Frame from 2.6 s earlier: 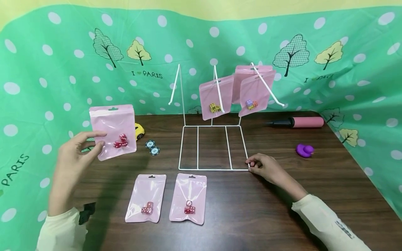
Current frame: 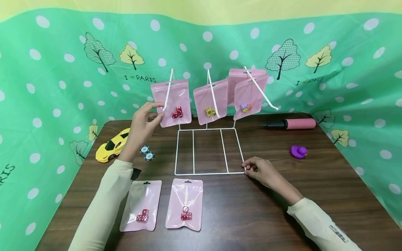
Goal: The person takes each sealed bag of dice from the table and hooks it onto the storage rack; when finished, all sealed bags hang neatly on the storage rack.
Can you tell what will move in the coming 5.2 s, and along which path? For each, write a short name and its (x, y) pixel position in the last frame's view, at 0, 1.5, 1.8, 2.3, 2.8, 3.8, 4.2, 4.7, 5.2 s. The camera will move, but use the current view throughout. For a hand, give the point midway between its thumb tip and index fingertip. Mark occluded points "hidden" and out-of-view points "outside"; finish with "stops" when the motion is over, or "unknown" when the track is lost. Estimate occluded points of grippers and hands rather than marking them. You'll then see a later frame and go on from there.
pink sealed bag of red dice: (172, 103) (173, 94) stops
pink sealed bag of red dice: (141, 206) (141, 206) (141, 206) (141, 206) (141, 206) (142, 206) (141, 208) (128, 195) (116, 165)
left hand: (169, 110) (170, 151) (159, 180) (142, 196) (140, 204) (138, 211) (136, 211) (123, 197) (109, 168)

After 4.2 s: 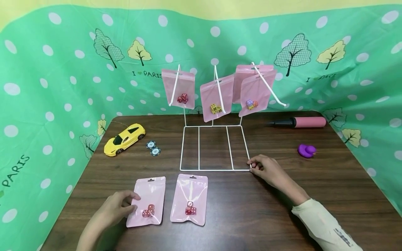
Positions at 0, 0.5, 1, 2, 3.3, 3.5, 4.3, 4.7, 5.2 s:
pink sealed bag of red dice: (147, 202) (134, 189) (123, 159) (143, 139) (171, 120) (172, 113) (178, 95) (178, 93) (178, 91)
left hand: (142, 205) (129, 191) (117, 162) (135, 149) (163, 126) (165, 118) (173, 99) (171, 103) (168, 119)

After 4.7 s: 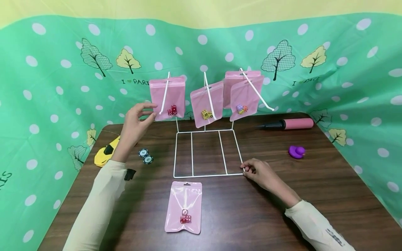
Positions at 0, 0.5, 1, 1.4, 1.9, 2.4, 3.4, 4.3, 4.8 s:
pink sealed bag of red dice: (184, 207) (184, 207) (184, 207) (184, 207) (184, 207) (184, 207) (187, 208) (186, 208) (177, 188)
left hand: (162, 110) (159, 126) (168, 153) (171, 184) (177, 204) (180, 211) (191, 213) (181, 209) (174, 190)

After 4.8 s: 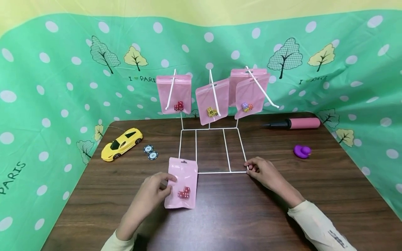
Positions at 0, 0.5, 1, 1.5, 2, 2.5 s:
pink sealed bag of red dice: (182, 183) (185, 161) (201, 160) (217, 142) (216, 135) (214, 110)
left hand: (178, 186) (181, 169) (192, 171) (206, 152) (208, 141) (209, 115)

